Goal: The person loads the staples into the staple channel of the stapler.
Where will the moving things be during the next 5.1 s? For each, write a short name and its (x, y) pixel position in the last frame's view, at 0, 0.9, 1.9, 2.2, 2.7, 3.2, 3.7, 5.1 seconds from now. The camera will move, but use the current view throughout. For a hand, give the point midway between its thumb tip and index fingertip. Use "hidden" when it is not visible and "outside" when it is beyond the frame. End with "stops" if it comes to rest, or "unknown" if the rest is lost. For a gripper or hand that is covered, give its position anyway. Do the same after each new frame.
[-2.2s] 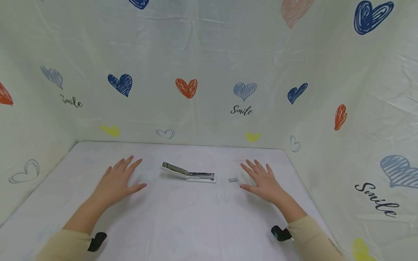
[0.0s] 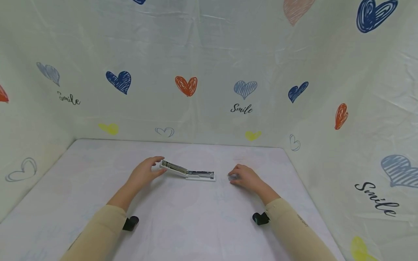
strip of metal staples: (233, 178) (233, 177) (231, 173) (229, 171) (224, 169) (218, 168) (212, 169) (210, 171)
right hand: (228, 182) (229, 182) (226, 178) (223, 176) (219, 173) (212, 171) (205, 172) (204, 174)

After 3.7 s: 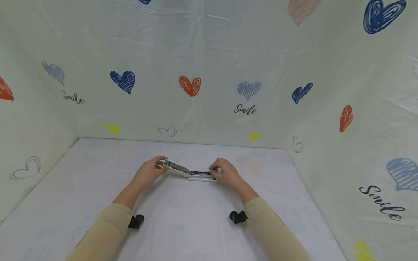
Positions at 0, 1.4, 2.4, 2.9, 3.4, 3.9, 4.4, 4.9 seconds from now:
left hand: (164, 165) (164, 165) (163, 165) (164, 165) (164, 165) (164, 164) (166, 163) (172, 159)
right hand: (208, 172) (206, 175) (206, 175) (206, 175) (208, 175) (214, 178) stops

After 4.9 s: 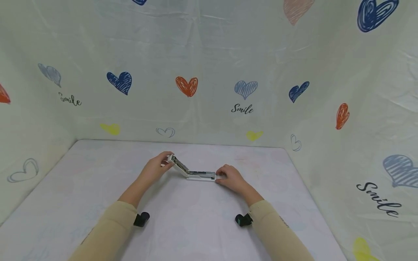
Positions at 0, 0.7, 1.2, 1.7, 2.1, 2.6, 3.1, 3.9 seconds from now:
white stapler: (191, 172) (196, 171) (199, 172) (203, 173) stops
left hand: (170, 160) (184, 158) (196, 161) (206, 166) (210, 169) (211, 171) (211, 172) (200, 170)

